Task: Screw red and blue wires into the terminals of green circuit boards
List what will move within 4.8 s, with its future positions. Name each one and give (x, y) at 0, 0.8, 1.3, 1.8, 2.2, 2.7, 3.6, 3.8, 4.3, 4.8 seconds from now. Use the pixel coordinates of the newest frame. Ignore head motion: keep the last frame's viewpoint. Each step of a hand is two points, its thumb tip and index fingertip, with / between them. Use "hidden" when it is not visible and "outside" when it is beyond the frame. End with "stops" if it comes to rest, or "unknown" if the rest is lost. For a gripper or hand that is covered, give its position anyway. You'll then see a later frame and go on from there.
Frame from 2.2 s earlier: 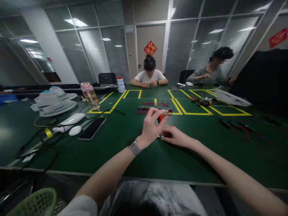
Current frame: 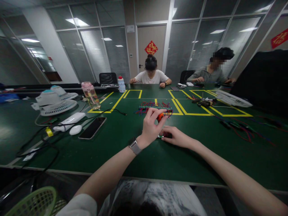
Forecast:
left hand: (166, 116)/(166, 111) (165, 116)/(166, 111) (166, 116)/(167, 110) (160, 114)/(166, 106) (163, 115)/(167, 109) (166, 116)/(166, 110) (160, 115)/(166, 107) (161, 115)/(164, 106) (160, 115)/(166, 108) (166, 117)/(167, 110)

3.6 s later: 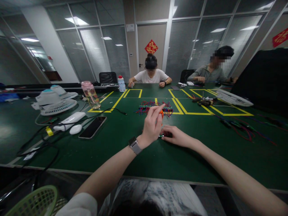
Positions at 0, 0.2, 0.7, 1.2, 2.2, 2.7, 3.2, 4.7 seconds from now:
left hand: (160, 114)/(166, 106) (161, 114)/(164, 105) (160, 115)/(166, 107) (166, 116)/(168, 109) (163, 114)/(166, 110) (167, 117)/(168, 111) (165, 115)/(167, 111) (166, 117)/(170, 112)

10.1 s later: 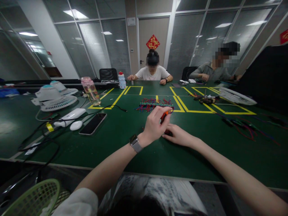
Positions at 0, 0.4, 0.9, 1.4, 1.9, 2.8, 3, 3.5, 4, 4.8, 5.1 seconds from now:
left hand: (169, 115)/(172, 111) (169, 115)/(173, 111) (169, 115)/(173, 111) (169, 115)/(173, 112) (170, 116)/(173, 111) (166, 112)/(171, 107) (169, 114)/(171, 109) (162, 111)/(169, 101) (169, 114)/(171, 108) (167, 113)/(168, 103) (164, 111)/(169, 104)

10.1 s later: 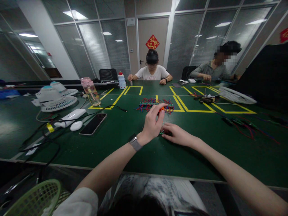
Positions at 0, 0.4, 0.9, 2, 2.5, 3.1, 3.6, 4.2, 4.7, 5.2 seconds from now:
left hand: (163, 111)/(168, 106) (164, 111)/(169, 106) (164, 111)/(168, 106) (164, 111)/(169, 107) (162, 110)/(168, 105) (159, 109)/(163, 103) (160, 109)/(165, 103) (163, 110)/(166, 106) (160, 107)/(167, 103) (160, 106)/(166, 101)

